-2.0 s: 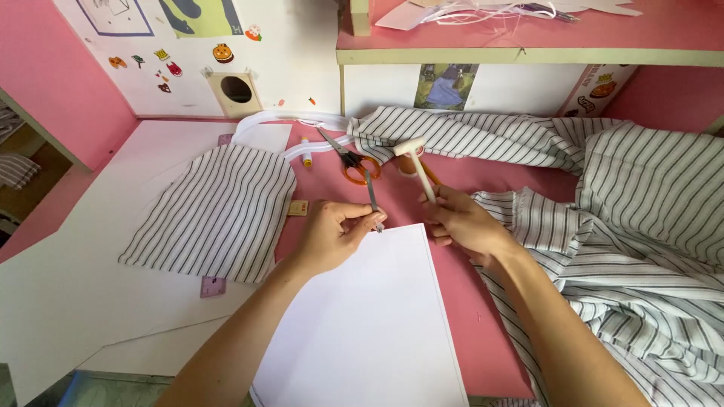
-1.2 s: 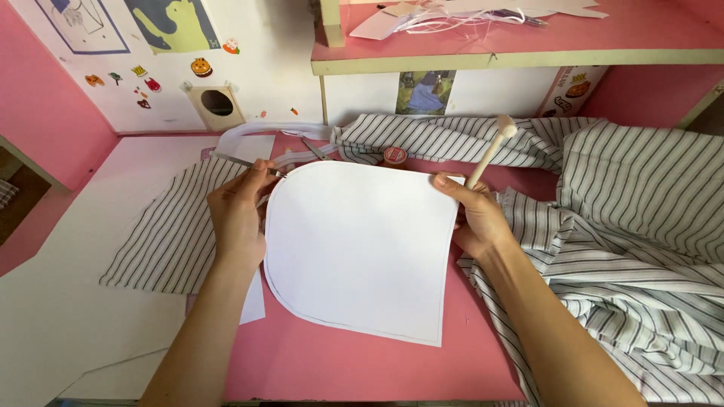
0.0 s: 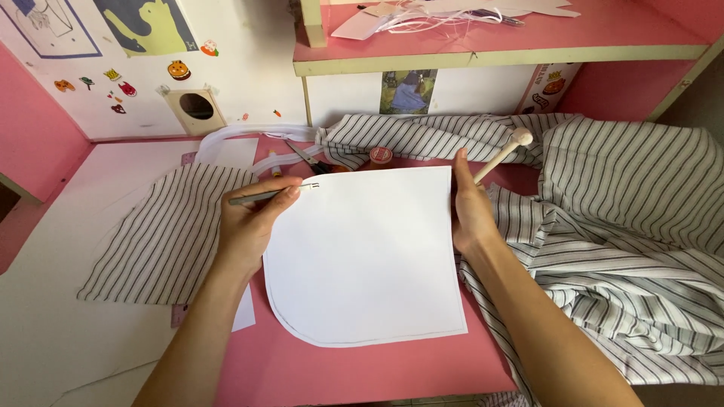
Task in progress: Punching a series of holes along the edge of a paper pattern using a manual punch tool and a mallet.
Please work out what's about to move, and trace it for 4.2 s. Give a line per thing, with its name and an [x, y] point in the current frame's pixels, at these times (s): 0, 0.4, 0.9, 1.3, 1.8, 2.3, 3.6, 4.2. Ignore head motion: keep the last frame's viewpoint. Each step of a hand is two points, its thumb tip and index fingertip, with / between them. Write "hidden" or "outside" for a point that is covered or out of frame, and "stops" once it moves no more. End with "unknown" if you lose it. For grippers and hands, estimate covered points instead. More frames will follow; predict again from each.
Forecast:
white paper pattern with rounded corners: [364, 256] [353, 248] [351, 245] [347, 245] [330, 275] [309, 293] [310, 297] [312, 301]
metal pronged punch tool: [274, 193] [256, 188] [253, 187] [251, 188] [222, 179] [328, 208] [342, 231] [344, 237]
small wooden mallet: [496, 162] [516, 156] [515, 155] [505, 154] [436, 174] [383, 184] [385, 186] [381, 193]
left hand: [297, 191]/[297, 182] [279, 184]/[276, 174] [270, 183]/[270, 172] [270, 185]/[270, 175] [251, 171]/[249, 158] [349, 205]/[352, 190] [357, 215]/[364, 211] [358, 221]/[365, 217]
right hand: [455, 144]/[440, 180] [447, 157]/[461, 182] [447, 169]/[439, 157] [439, 166]/[436, 161] [398, 192]/[403, 209] [364, 211]/[359, 210] [368, 213]/[364, 216] [367, 218]/[363, 225]

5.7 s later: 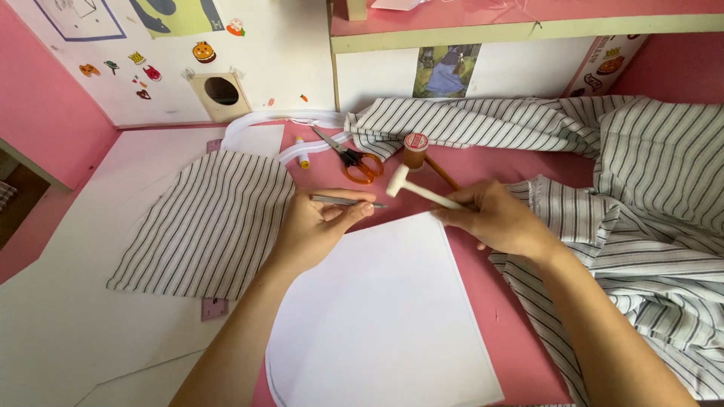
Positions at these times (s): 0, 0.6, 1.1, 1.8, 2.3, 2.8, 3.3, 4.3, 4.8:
white paper pattern with rounded corners: [376, 317] [369, 338] stops
metal pronged punch tool: [346, 201] [377, 215] [385, 208] [394, 215] [396, 217] [396, 218] [396, 217] [396, 226] [393, 227]
small wooden mallet: [430, 196] [433, 170] [425, 171] [418, 176] [415, 176] [414, 176] [415, 177] [412, 178] [452, 194]
left hand: [368, 208]/[371, 198] [387, 223]/[393, 224] [392, 220]/[397, 220] [402, 225]/[403, 230] [404, 225]/[401, 233] [405, 226]/[402, 233] [405, 227]/[400, 233] [405, 232]/[394, 241] [401, 234]/[390, 244]
right hand: [440, 217]/[433, 213] [428, 188]/[431, 210] [422, 190]/[417, 210] [417, 196]/[413, 215] [416, 196]/[412, 217] [416, 198]/[414, 219] [416, 197]/[413, 220] [416, 197]/[414, 220] [464, 162]/[494, 212]

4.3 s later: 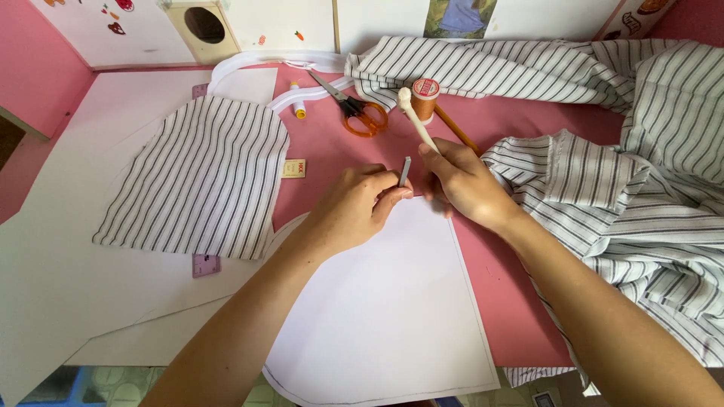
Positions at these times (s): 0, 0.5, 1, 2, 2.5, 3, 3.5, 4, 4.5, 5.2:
metal pronged punch tool: [402, 183] [399, 184] [399, 185] [385, 166] [399, 173] [399, 171] [400, 171] [402, 171] [404, 171] [400, 178]
small wooden mallet: [422, 130] [467, 148] [545, 111] [435, 158] [434, 154] [433, 152] [430, 152] [429, 151] [429, 153] [485, 121]
left hand: [411, 190]/[399, 199] [407, 192]/[394, 202] [407, 192]/[396, 202] [397, 177]/[398, 183] [407, 187]/[403, 191] [407, 186]/[396, 198] [405, 186]/[400, 193] [403, 185]/[398, 192] [403, 187]/[397, 195] [405, 191]/[395, 203]
right hand: [425, 151]/[422, 177] [484, 110]/[514, 169] [505, 90]/[542, 147] [442, 125]/[446, 173] [442, 119]/[446, 170] [443, 118]/[447, 170] [442, 120]/[445, 169] [441, 117]/[445, 169] [442, 121]/[443, 166] [471, 113]/[490, 165]

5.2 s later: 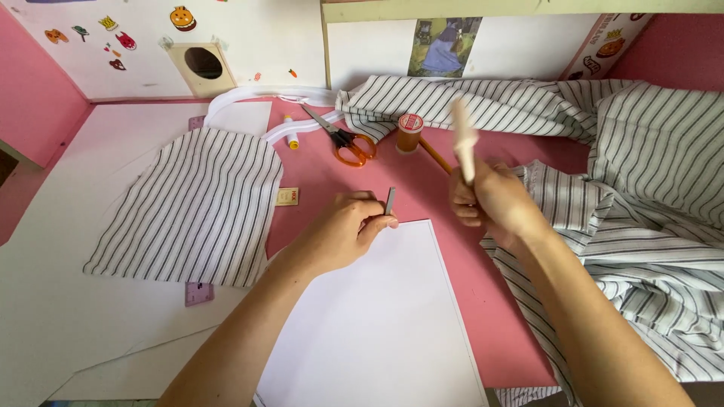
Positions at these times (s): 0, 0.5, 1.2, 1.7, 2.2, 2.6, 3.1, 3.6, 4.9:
metal pronged punch tool: [389, 207] [386, 209] [389, 208] [387, 209] [373, 194] [387, 204] [388, 207] [387, 206] [387, 213]
small wooden mallet: [465, 156] [436, 177] [442, 192] [447, 173] [396, 174] [401, 168] [398, 170] [396, 170] [445, 185]
left hand: [395, 219]/[385, 230] [395, 222]/[386, 229] [394, 222]/[385, 228] [393, 222]/[386, 230] [385, 208]/[386, 217] [389, 217]/[382, 226] [392, 218]/[383, 228] [391, 219]/[382, 228] [391, 224]/[380, 235]
right hand: [452, 148]/[472, 196] [464, 150]/[486, 205] [453, 164]/[464, 195] [465, 145]/[487, 192] [425, 156]/[424, 209] [428, 149]/[424, 203] [428, 155]/[423, 204] [426, 153]/[423, 205] [447, 159]/[472, 198]

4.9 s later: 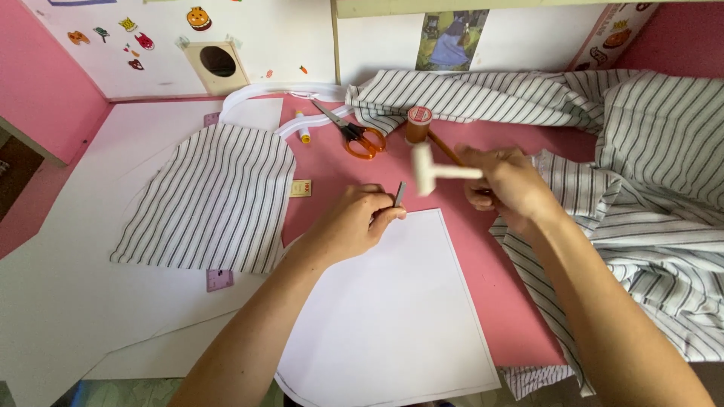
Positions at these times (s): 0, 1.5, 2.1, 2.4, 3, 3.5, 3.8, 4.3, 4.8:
metal pronged punch tool: [398, 201] [400, 188] [398, 195] [401, 196] [381, 182] [328, 160] [324, 166] [339, 151] [339, 151]
small wooden mallet: [455, 172] [430, 165] [508, 128] [509, 127] [431, 135] [458, 129] [479, 122] [468, 125] [470, 125]
left hand: [402, 211]/[392, 223] [402, 205]/[392, 217] [399, 211]/[386, 223] [401, 211]/[387, 222] [389, 199]/[391, 209] [329, 167]/[315, 180] [321, 177]/[308, 167] [384, 245]/[378, 213] [380, 244]/[380, 214]
right hand: [457, 147]/[482, 183] [438, 148]/[453, 189] [496, 110]/[512, 164] [474, 136]/[486, 171] [450, 147]/[459, 184] [461, 161]/[464, 153] [469, 152]/[468, 158] [463, 153]/[454, 164] [464, 153]/[454, 163]

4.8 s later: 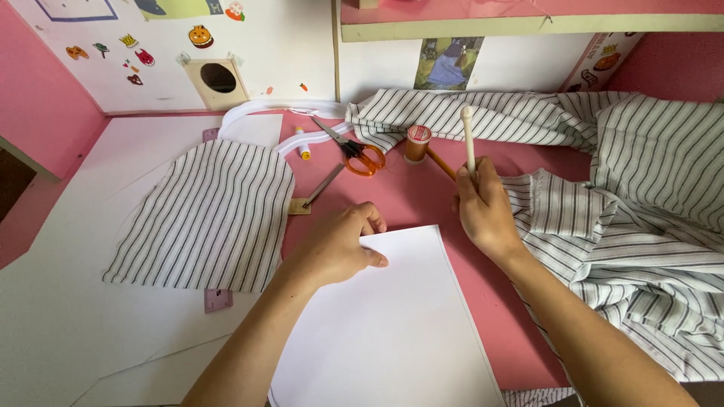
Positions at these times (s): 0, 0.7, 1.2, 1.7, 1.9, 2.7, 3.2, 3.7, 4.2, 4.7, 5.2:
white paper pattern with rounded corners: [373, 323] [386, 280] [384, 314] [398, 304] [411, 290] [400, 319] [390, 330] [383, 334] stops
metal pronged punch tool: [324, 185] [324, 185] [324, 185] [324, 185] [324, 185] [326, 184] [348, 167] [392, 207] [394, 210] [398, 214] [396, 216]
small wooden mallet: [469, 145] [484, 171] [447, 185] [465, 176] [487, 162] [439, 184] [434, 205] [429, 209] [429, 209] [427, 211] [415, 217]
left hand: [381, 263]/[381, 232] [372, 198]/[387, 187] [394, 210]/[402, 204] [391, 203]/[393, 198] [381, 202]/[386, 197] [324, 196]/[317, 197] [329, 181]/[328, 163] [399, 226]/[396, 215] [398, 228]/[397, 222] [402, 232]/[397, 229] [400, 231]/[398, 230]
right hand: [464, 172]/[454, 182] [443, 195]/[440, 182] [409, 220]/[409, 210] [417, 203]/[421, 195] [437, 183]/[441, 178] [421, 189]/[429, 222] [426, 215]/[433, 242] [420, 218]/[426, 242] stops

